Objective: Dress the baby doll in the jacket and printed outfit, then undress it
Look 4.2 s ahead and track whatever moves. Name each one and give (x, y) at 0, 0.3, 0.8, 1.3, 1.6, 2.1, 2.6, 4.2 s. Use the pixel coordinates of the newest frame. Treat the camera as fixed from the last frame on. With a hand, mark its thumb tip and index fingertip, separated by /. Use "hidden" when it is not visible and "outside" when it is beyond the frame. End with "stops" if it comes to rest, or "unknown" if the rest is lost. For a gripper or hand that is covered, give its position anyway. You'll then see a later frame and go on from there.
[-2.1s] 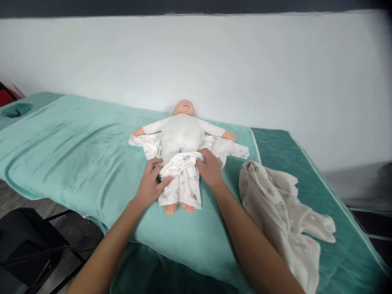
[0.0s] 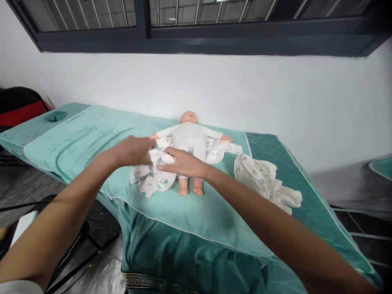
baby doll: (190, 139) (190, 139) (190, 139) (190, 139) (189, 141) (175, 131) (145, 128) (144, 127)
white baby pants with teal print: (156, 171) (163, 188) (173, 191) (159, 185) (155, 181) (155, 181) (155, 181) (127, 181)
white baby top with teal print: (216, 150) (216, 150) (216, 150) (216, 150) (216, 150) (216, 150) (216, 150) (144, 173)
left hand: (151, 165)/(151, 159) (154, 173)/(152, 169) (142, 151)/(132, 151) (157, 143)/(154, 139) (184, 151)/(183, 149) (164, 124)/(170, 131) (134, 126)/(134, 133) (126, 202)/(117, 183)
right hand: (160, 168)/(162, 162) (166, 177)/(175, 175) (200, 173)/(211, 174) (167, 146)/(168, 147) (190, 129)/(199, 121) (176, 112)/(183, 114) (165, 116)/(168, 119) unknown

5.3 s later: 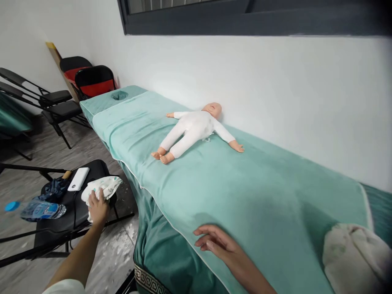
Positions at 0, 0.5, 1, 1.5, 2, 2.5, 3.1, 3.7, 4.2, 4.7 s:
cream baby jacket: (355, 263) (355, 263) outside outside (273, 236) (272, 228) (278, 223) (292, 212) (281, 204) (267, 204)
cream printed baby pants: (369, 247) (369, 247) (384, 267) (368, 253) (381, 256) outside outside stops
left hand: (107, 200)/(101, 190) (124, 199)/(113, 188) (324, 254)/(315, 234) (323, 224)/(299, 222) (283, 198)/(270, 194) (257, 185)/(252, 190) (306, 194)/(294, 198) (280, 160)/(276, 159) (244, 153)/(246, 155) (228, 152)/(222, 152)
right hand: (206, 237)/(197, 233) (267, 273)/(249, 257) (366, 273)/(374, 269) (348, 246)/(359, 235) outside unknown

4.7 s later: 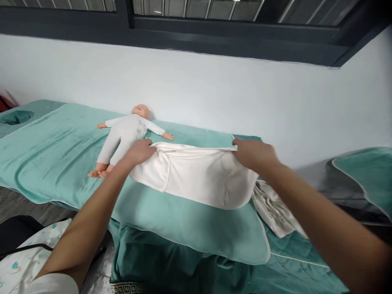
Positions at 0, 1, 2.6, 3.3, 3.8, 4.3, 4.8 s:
cream baby jacket: (195, 174) (191, 164) (195, 160) (200, 163) (200, 164) (197, 164) (191, 164)
left hand: (155, 148)/(153, 149) (182, 148)/(177, 139) (170, 166)/(172, 159) (147, 151)/(152, 149) (179, 181)/(176, 173) (172, 173)/(171, 176) (152, 168)/(150, 163)
right hand: (236, 152)/(234, 147) (198, 149)/(202, 143) unknown

